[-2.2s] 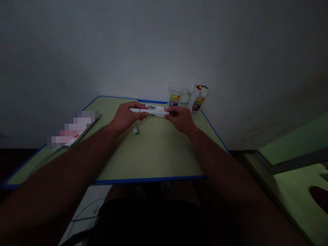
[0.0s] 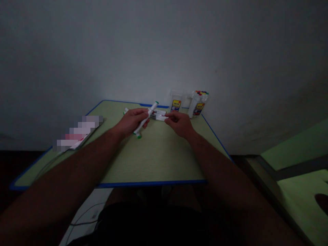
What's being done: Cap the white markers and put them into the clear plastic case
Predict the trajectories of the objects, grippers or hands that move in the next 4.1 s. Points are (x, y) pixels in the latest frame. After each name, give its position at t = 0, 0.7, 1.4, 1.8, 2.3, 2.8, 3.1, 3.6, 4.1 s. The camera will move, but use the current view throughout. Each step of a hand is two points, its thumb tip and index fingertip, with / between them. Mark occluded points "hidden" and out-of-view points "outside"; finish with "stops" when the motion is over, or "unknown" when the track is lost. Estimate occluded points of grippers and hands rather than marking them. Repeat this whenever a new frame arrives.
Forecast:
white marker with dark green ends: (147, 118) (154, 123) (158, 114) (158, 114) (160, 113) (164, 112) (190, 100) (224, 83) (206, 93)
left hand: (151, 115)/(153, 115) (155, 126)/(156, 123) (149, 119)/(149, 114) (149, 118)/(148, 113) (146, 118)/(148, 113) (148, 119)/(149, 114) (149, 119)/(150, 117) (150, 120)/(151, 118) (150, 121)/(152, 120)
right hand: (164, 120)/(164, 117) (163, 120)/(164, 118) (170, 115)/(173, 112) (171, 115)/(173, 112) (172, 111)/(175, 109) (177, 106)/(180, 106) (206, 91)/(208, 91) (240, 71)/(245, 69) (209, 85)/(209, 82)

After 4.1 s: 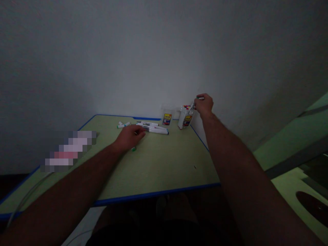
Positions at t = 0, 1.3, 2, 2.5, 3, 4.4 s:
white marker with dark green ends: (193, 107) (188, 115) hidden hidden hidden hidden
left hand: (144, 133)/(145, 133) (144, 133)/(146, 133) (127, 126)/(128, 126) (125, 127)/(128, 125) (128, 127)/(130, 126) (140, 133)/(143, 126)
right hand: (194, 101)/(194, 98) (192, 102)/(191, 103) (169, 122)/(170, 125) (164, 132)/(162, 129) (163, 135)/(161, 130) (163, 137)/(160, 132)

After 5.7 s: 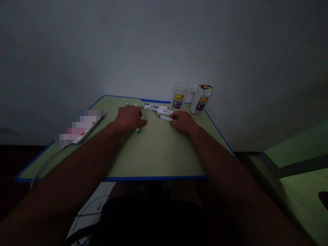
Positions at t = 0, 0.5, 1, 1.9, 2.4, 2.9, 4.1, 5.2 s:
white marker with purple ends: (170, 119) (171, 119) (170, 115) (169, 115) (172, 113) (171, 112) (165, 110) (165, 110)
left hand: (145, 121)/(142, 117) (144, 113)/(144, 113) (142, 112)/(143, 109) (144, 111)/(143, 108) (144, 110)/(143, 108) (146, 108)/(143, 108) (143, 110)/(142, 107) (144, 109)/(141, 105)
right hand: (171, 122)/(170, 117) (171, 121)/(172, 118) (171, 118)/(171, 116) (171, 118)/(171, 116) (170, 110)/(170, 109) (169, 112)/(170, 112) (169, 113)/(171, 114) (168, 112)/(172, 114)

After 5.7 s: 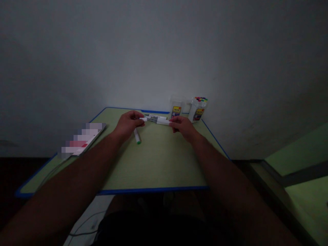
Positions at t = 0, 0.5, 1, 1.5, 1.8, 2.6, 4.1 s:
white and purple marker cap: (143, 119) (143, 119) (145, 121) (148, 124) (148, 124) (146, 125) (147, 123)
left hand: (145, 121)/(143, 117) (145, 122)/(143, 118) (147, 126)/(147, 120) (150, 128)/(149, 122) (149, 128)/(149, 122) (148, 129)/(149, 124) (153, 126)/(150, 121)

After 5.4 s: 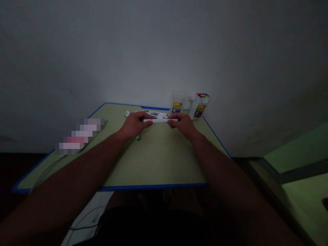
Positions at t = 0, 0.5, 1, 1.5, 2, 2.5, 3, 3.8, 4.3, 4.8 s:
white marker with purple ends: (160, 120) (157, 117) (157, 117) (157, 117) (157, 117) (158, 117) (159, 117) (160, 116) (161, 120) (179, 112)
white and purple marker cap: (146, 120) (142, 117) (141, 116) (141, 116) (142, 117) (143, 116) (144, 116) (145, 116) (151, 118) (179, 100)
left hand: (152, 123)/(152, 119) (147, 119)/(148, 116) (148, 117)/(148, 115) (148, 119)/(148, 115) (150, 119)/(149, 117) (149, 118)/(149, 117) (151, 118)/(150, 116) (149, 118)/(147, 115) (155, 121)/(153, 118) (151, 122)/(152, 116)
right hand: (167, 121)/(168, 119) (169, 118)/(171, 117) (169, 119)/(171, 117) (168, 119)/(171, 118) (166, 121)/(170, 120) (167, 121)/(170, 120) (167, 119)/(171, 118) (169, 121)/(171, 117) (163, 126)/(162, 121) (176, 113)/(181, 103)

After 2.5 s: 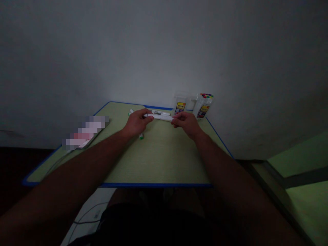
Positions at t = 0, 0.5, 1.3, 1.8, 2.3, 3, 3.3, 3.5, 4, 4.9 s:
white marker with purple ends: (161, 117) (162, 116) (163, 116) (164, 120) (182, 112) (237, 84) (236, 82) (231, 82) (210, 101) hidden
white and purple marker cap: (147, 115) (148, 115) (148, 115) (154, 118) (182, 100) (255, 72) (254, 69) (245, 70) (220, 92) hidden
left hand: (152, 117)/(153, 116) (154, 117)/(153, 115) (153, 117)/(150, 114) (159, 121)/(157, 117) (155, 122)/(155, 116) (154, 123)/(156, 119) (154, 123)/(155, 120) (154, 123)/(155, 120) (155, 123)/(156, 121) (146, 117)/(148, 115)
right hand: (170, 121)/(174, 120) (171, 118)/(174, 118) (172, 120)/(174, 116) (166, 125)/(165, 121) (180, 113)/(185, 103) (237, 80)/(252, 66) (239, 76)/(251, 61) (233, 80)/(246, 64) (215, 93)/(215, 90) (186, 103)/(185, 108)

